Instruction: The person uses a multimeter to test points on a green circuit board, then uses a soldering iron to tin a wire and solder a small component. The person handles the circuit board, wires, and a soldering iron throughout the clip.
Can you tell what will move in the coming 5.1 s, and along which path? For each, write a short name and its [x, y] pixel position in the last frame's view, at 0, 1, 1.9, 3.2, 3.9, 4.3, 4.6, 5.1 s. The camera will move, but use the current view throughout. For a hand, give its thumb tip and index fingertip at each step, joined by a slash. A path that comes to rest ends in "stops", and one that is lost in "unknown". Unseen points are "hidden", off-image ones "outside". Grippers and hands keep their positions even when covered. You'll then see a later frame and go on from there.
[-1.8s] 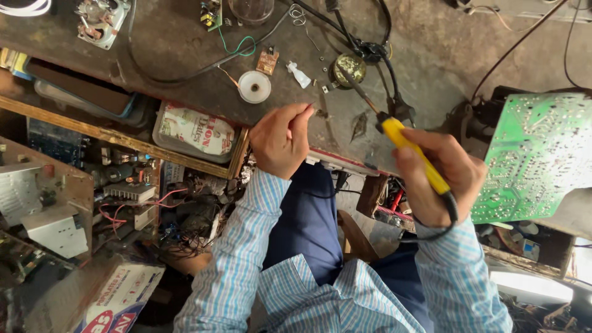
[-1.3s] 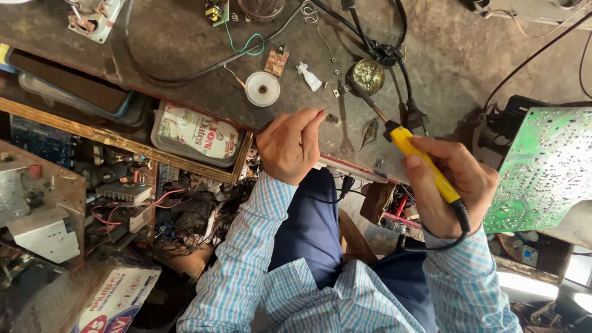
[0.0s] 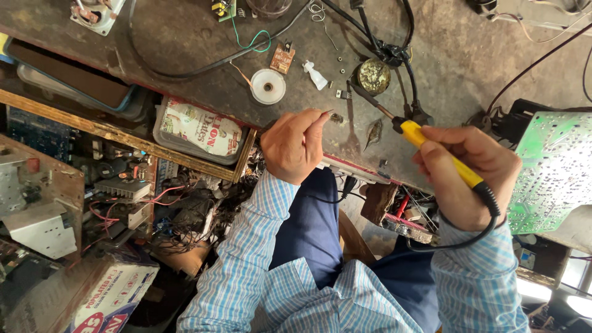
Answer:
yellow soldering iron: [412, 131] [501, 295] [454, 267] [449, 265] [457, 270] [448, 267] stops
short red wire: [328, 112] [427, 190] [420, 190] stops
left hand: [324, 113]/[315, 112] [418, 191]/[416, 186] [415, 191]/[411, 189] stops
right hand: [433, 145]/[427, 135] [508, 325]/[509, 307] [453, 285]/[471, 273] [447, 283]/[465, 270] [458, 286]/[474, 273] [448, 285]/[464, 271] stops

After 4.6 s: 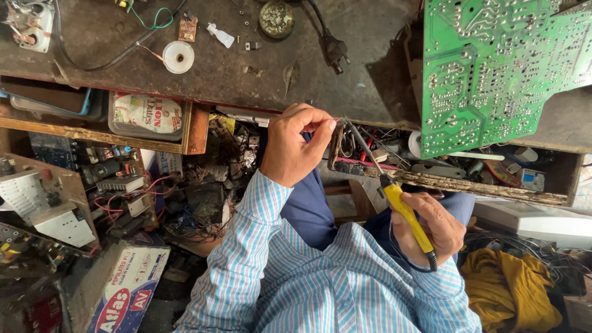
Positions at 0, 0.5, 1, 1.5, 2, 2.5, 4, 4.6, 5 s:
yellow soldering iron: [393, 192] [391, 193] [407, 191] [392, 192] [388, 190] [386, 192] [405, 189] [409, 190] [418, 203]
short red wire: [336, 119] [336, 119] [336, 119] [333, 119] [332, 118] [332, 119] [279, 17] [279, 16] [327, 116]
left hand: [331, 120]/[327, 122] [331, 121]/[328, 122] [330, 120]/[326, 122] [327, 120]/[322, 120] [325, 122]/[321, 121] [325, 121]/[321, 121] [276, 19]/[273, 18] [277, 19]/[274, 19] [320, 116]/[315, 111]
right hand: [398, 211]/[408, 193] [395, 212]/[408, 194] [410, 207]/[424, 191] [397, 207]/[409, 191] [393, 206]/[405, 189] [391, 207]/[404, 190] [410, 204]/[424, 189] [415, 205]/[428, 190] [423, 221]/[438, 203]

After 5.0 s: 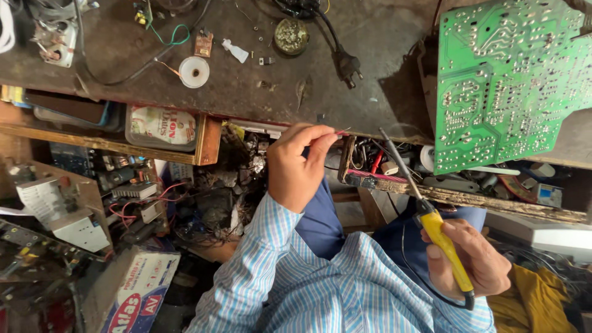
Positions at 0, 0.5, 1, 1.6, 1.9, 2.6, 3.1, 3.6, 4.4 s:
yellow soldering iron: [431, 221] [400, 207] [397, 205] [397, 206] [405, 204] [395, 205] [394, 205] [393, 206] [414, 205]
right hand: [436, 240]/[452, 222] [406, 224]/[419, 208] [402, 222]/[415, 206] [403, 222]/[415, 207] [409, 221]/[423, 205] [400, 222]/[413, 206] [399, 222]/[413, 206] [400, 222]/[413, 206] [417, 221]/[431, 206]

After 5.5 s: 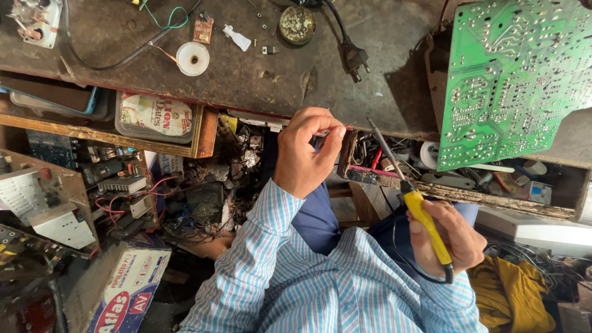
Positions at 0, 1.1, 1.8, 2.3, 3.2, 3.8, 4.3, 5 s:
yellow soldering iron: [413, 200] [400, 202] [402, 201] [404, 201] [402, 201] [408, 199] [406, 200] [427, 217]
right hand: [416, 214]/[430, 200] [407, 217]/[419, 201] [407, 218]/[420, 202] [410, 216]/[423, 201] [408, 216]/[421, 201] [412, 214]/[424, 200] [411, 215]/[424, 200] [432, 238]/[450, 218]

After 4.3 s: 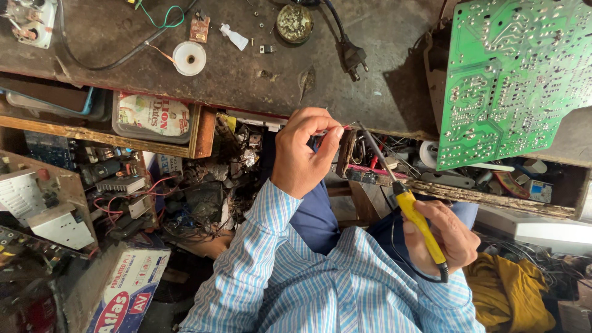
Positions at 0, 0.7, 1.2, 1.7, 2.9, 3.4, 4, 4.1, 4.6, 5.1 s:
yellow soldering iron: [405, 200] [426, 217] [418, 251] [432, 251] [429, 250] [425, 251] [432, 254] [430, 253] [428, 253] [455, 248]
short red wire: [345, 127] [334, 130] [352, 163] [361, 168] stops
left hand: [339, 128]/[335, 127] [328, 134]/[324, 126] [348, 169]/[344, 163] [357, 175]/[354, 170] stops
right hand: [410, 215]/[423, 200] [431, 238]/[449, 218] [426, 269]/[443, 250] [438, 268]/[455, 250] [435, 266]/[450, 250] [432, 267]/[448, 250] [440, 269]/[454, 252] [438, 269]/[454, 252] [436, 269]/[451, 251] [464, 269]/[477, 247]

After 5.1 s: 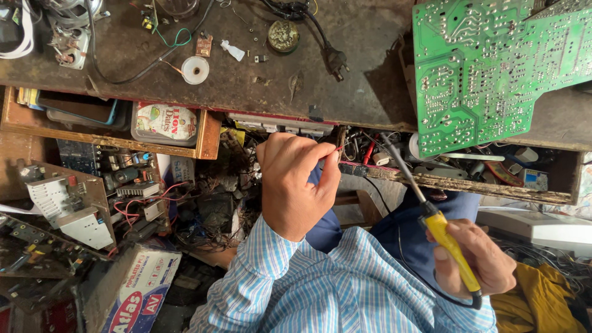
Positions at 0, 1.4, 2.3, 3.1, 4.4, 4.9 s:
yellow soldering iron: [436, 223] [451, 214] [443, 190] outside outside outside
short red wire: [338, 148] hidden [272, 55] [541, 201] [515, 166] [556, 174]
thin flat metal blade: [475, 156] [475, 156] [475, 156] hidden [506, 157] [538, 157]
left hand: [335, 154]/[331, 149] [289, 131]/[285, 129] [265, 58]/[263, 55] [529, 202]/[538, 195] [501, 165]/[513, 158] [545, 176]/[561, 168]
right hand: [444, 242]/[456, 221] [458, 234]/[472, 215] [458, 244]/[459, 207] [583, 320]/[581, 283] [580, 287]/[578, 269] [536, 187]/[577, 201]

